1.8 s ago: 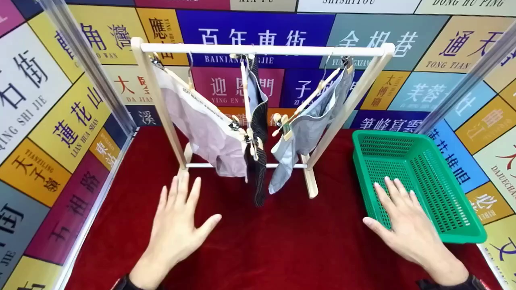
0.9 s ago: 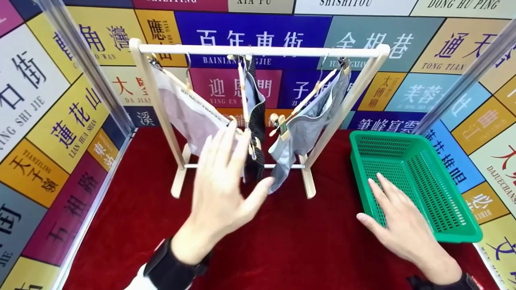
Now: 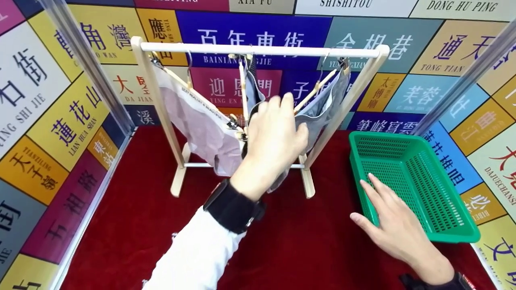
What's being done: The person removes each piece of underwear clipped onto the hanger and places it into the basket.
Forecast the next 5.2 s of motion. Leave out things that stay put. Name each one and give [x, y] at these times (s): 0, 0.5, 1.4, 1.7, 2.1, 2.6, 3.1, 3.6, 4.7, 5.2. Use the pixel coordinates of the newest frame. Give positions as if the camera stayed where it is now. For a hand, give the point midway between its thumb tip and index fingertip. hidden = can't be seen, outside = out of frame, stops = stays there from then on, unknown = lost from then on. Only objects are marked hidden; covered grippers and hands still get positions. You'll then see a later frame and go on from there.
light gray underwear: [312, 126] [311, 126] [311, 116] [304, 124] [299, 128] [296, 156] [291, 175] [287, 193] [295, 213] [295, 213]
wooden clip hanger: [312, 94] [313, 94] [310, 85] [303, 92] [300, 94] [303, 121] [297, 148] [297, 167] [304, 190] [305, 192]
left hand: [300, 107] [298, 119] [300, 114] [295, 120] [290, 126] [280, 150] [272, 172] [264, 192] [265, 209] [262, 211]

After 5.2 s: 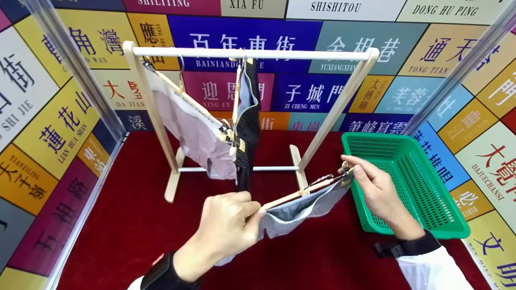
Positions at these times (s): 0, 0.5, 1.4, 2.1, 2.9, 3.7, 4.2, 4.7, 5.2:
light gray underwear: [292, 215] [292, 219] [295, 222] [300, 229] [300, 231] [300, 232] [300, 232] [295, 236] [267, 259]
wooden clip hanger: [301, 193] [300, 195] [298, 199] [303, 206] [303, 208] stops
left hand: [259, 214] [260, 210] [260, 206] [269, 212] [265, 213] [266, 214] [266, 216] stops
right hand: [353, 158] [353, 165] [357, 178] [366, 184] [366, 190] [365, 193] [366, 192] [369, 191] [369, 190]

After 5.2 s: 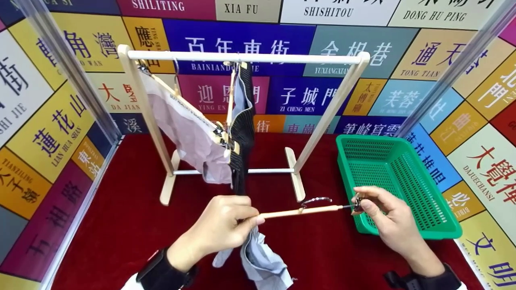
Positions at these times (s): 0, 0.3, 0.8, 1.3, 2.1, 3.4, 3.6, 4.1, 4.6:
wooden clip hanger: [300, 212] [299, 211] [301, 213] [303, 215] [306, 219] [314, 218] stops
right hand: [362, 191] [358, 192] [343, 201] [337, 207] [340, 217] [349, 217] stops

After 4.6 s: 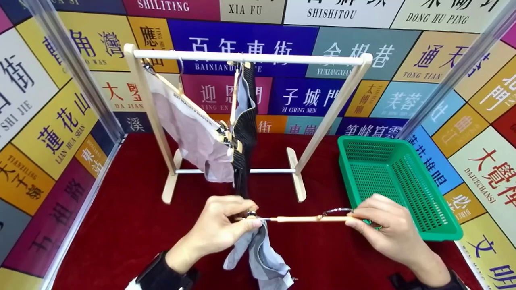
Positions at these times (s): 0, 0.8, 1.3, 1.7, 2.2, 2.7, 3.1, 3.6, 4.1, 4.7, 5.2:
light gray underwear: [263, 256] [265, 257] [268, 256] [270, 258] [265, 277] stops
wooden clip hanger: [318, 218] [323, 218] [330, 216] [333, 217] [336, 216] [337, 217] [335, 219] [332, 220] [331, 218] [329, 210] [322, 199]
left hand: [266, 215] [270, 213] [276, 210] [280, 209] [283, 210] [284, 209] [291, 213] [297, 218] [298, 221] [296, 217] [290, 211]
right hand: [352, 217] [357, 217] [363, 217] [366, 217] [369, 217] [369, 218] [367, 219] [364, 219] [363, 215] [366, 204] [372, 198]

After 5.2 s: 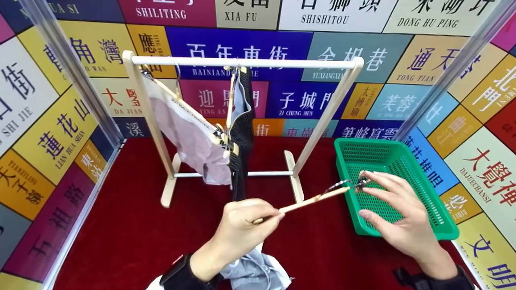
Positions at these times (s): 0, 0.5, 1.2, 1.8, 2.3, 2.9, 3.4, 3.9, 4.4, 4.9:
wooden clip hanger: [317, 199] [306, 184] [293, 159] [291, 143] [295, 122] [295, 102] stops
left hand: [286, 211] [281, 204] [282, 184] [282, 169] [287, 146] [288, 120] [288, 113] [289, 115] [288, 117] [289, 120]
right hand: [365, 197] [359, 206] [333, 221] [314, 234] [298, 244] [290, 249] [279, 253] [269, 255] [259, 261] [254, 268]

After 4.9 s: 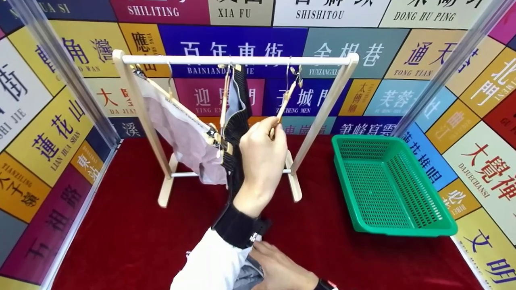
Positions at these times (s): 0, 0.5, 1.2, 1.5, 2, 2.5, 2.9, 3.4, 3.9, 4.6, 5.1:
light gray underwear: [248, 274] [249, 274] [252, 269] [261, 258] [281, 233] [306, 213] [329, 201] [368, 183] [390, 183] [392, 185] [376, 198]
wooden clip hanger: [286, 99] [286, 98] [278, 99] stops
left hand: [284, 118] [284, 121] [278, 120] [278, 121] [285, 124] [288, 130] [274, 127] [259, 123] [252, 121] [250, 125] [247, 127]
right hand: [252, 267] [256, 268] [267, 263] [271, 251] [293, 231] [324, 214] [346, 202] [384, 186] [404, 183] [408, 174] [401, 172]

